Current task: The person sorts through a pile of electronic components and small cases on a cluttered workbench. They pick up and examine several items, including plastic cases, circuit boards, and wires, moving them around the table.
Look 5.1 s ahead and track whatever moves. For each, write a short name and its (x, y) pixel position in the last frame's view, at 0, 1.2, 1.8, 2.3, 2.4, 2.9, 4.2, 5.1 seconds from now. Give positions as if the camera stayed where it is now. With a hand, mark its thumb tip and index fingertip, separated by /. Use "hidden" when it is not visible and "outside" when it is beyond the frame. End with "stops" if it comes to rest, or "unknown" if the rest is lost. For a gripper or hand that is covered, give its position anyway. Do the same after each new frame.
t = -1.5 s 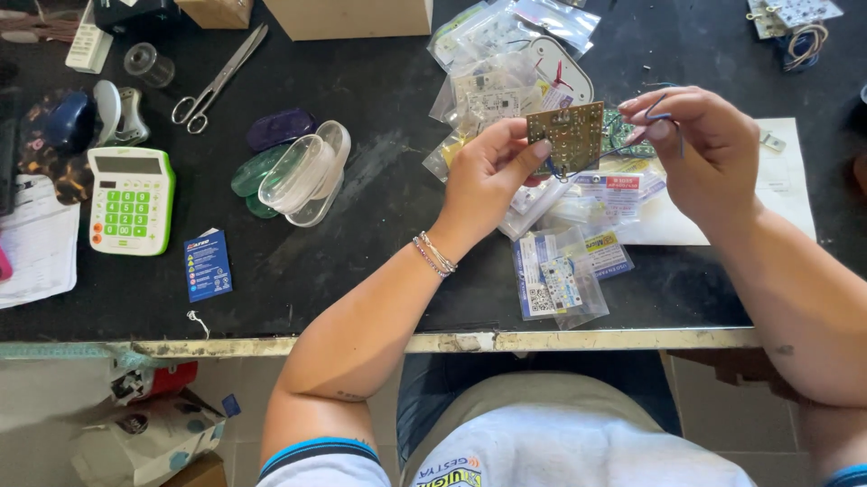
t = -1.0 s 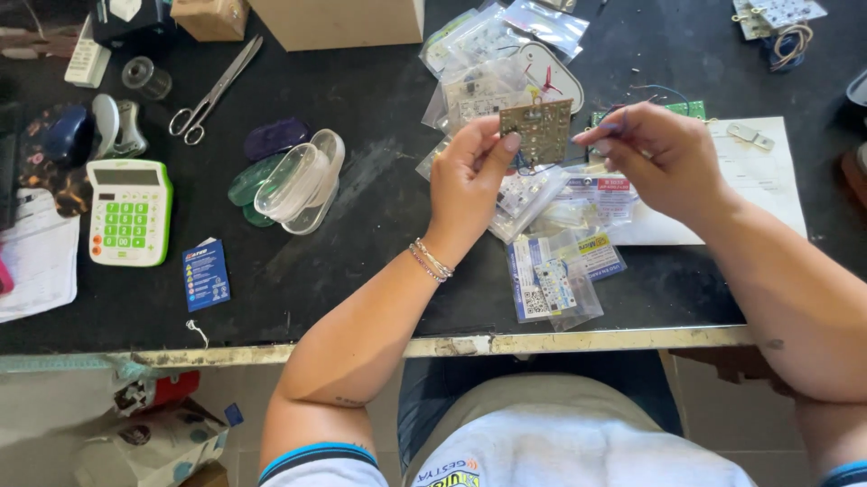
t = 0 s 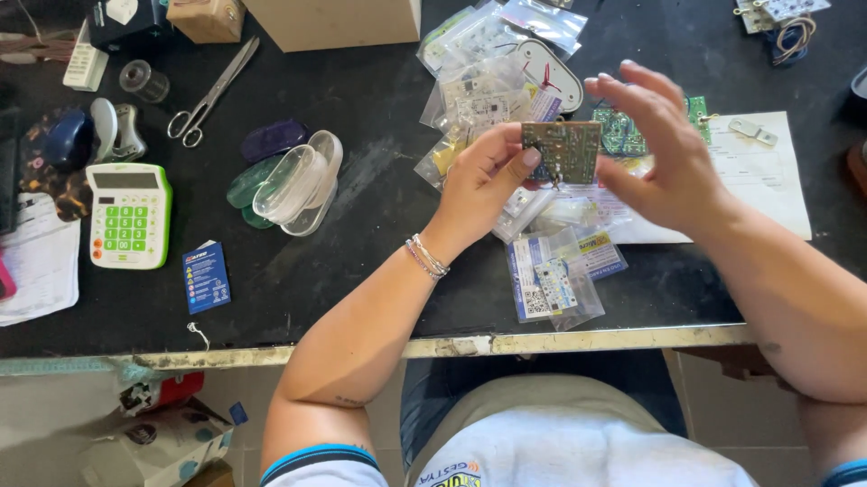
small circuit board with blue wires: (561, 152) (497, 107) (550, 157) (588, 146) (584, 183) (592, 170) (619, 151) (572, 201)
left hand: (534, 155)/(543, 138) (484, 130)/(472, 135) (525, 149)/(529, 114) (547, 169)/(557, 157) (553, 178)/(560, 173) (548, 170)/(532, 201) (574, 210)/(607, 189) (595, 240)/(614, 238)
right hand: (595, 161)/(592, 93) (577, 245)/(545, 206) (543, 217)/(557, 138) (601, 162)/(596, 154) (593, 162)/(590, 151) (598, 151)/(602, 141) (635, 106)/(637, 116) (567, 172)/(574, 178)

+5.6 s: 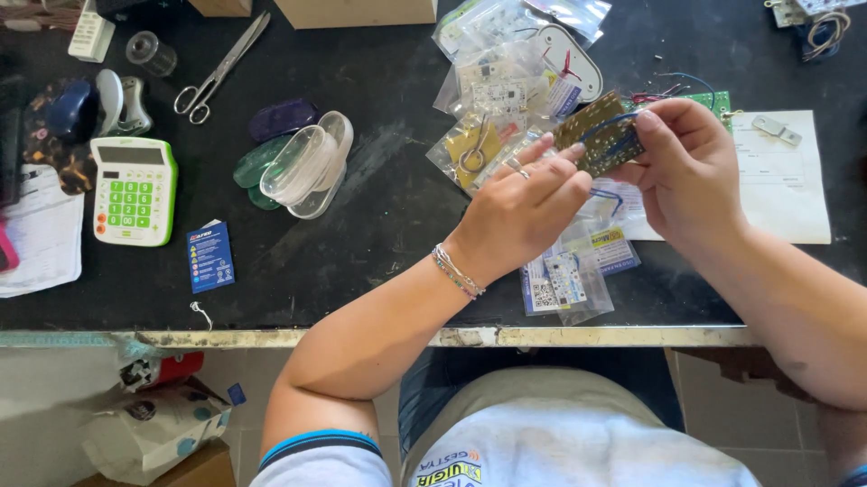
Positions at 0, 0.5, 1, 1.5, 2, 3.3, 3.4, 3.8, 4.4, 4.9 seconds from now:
small circuit board with blue wires: (600, 133) (573, 149) (574, 169) (560, 157) (563, 164) (578, 170) (577, 168) (572, 177) (572, 174) (566, 159)
left hand: (581, 182)/(584, 187) (576, 172)/(561, 181) (596, 195)/(573, 160) (578, 174)/(572, 133) (574, 172)/(569, 135) (582, 183)/(584, 145) (581, 182)/(579, 144) (579, 177)/(579, 147) (575, 174)/(580, 149) (563, 155)/(558, 120)
right hand: (645, 119)/(641, 122) (616, 162)/(600, 128) (598, 169)/(601, 152) (594, 161)/(593, 144) (592, 163)/(603, 158) (596, 168)/(597, 140) (589, 165)/(585, 144) (587, 167)/(585, 163) (584, 180)/(587, 165) (599, 156)/(599, 136)

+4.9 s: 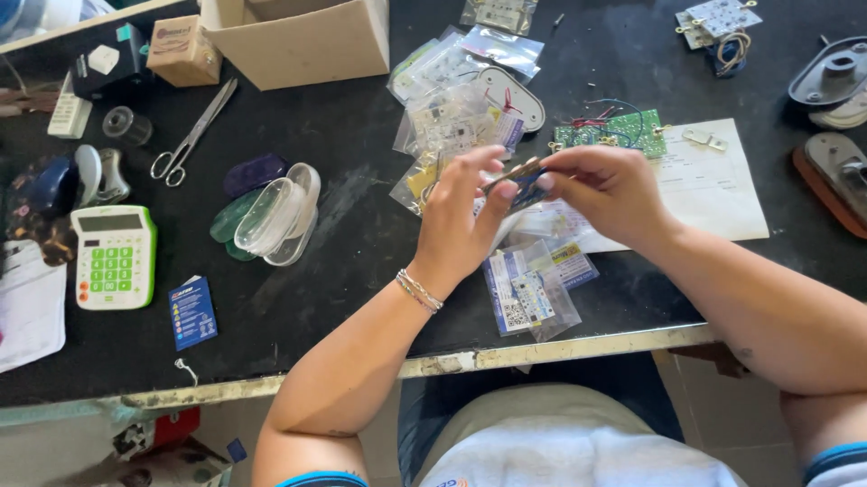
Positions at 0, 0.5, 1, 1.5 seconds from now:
small circuit board with blue wires: (516, 185) (514, 174) (521, 170) (621, 18)
left hand: (509, 183)/(501, 152) (497, 164)/(493, 135) (502, 168)/(486, 134) (487, 163)/(480, 144)
right hand: (547, 179)/(544, 162) (534, 201)/(528, 171) (544, 181)/(539, 158) (639, 19)/(646, 13)

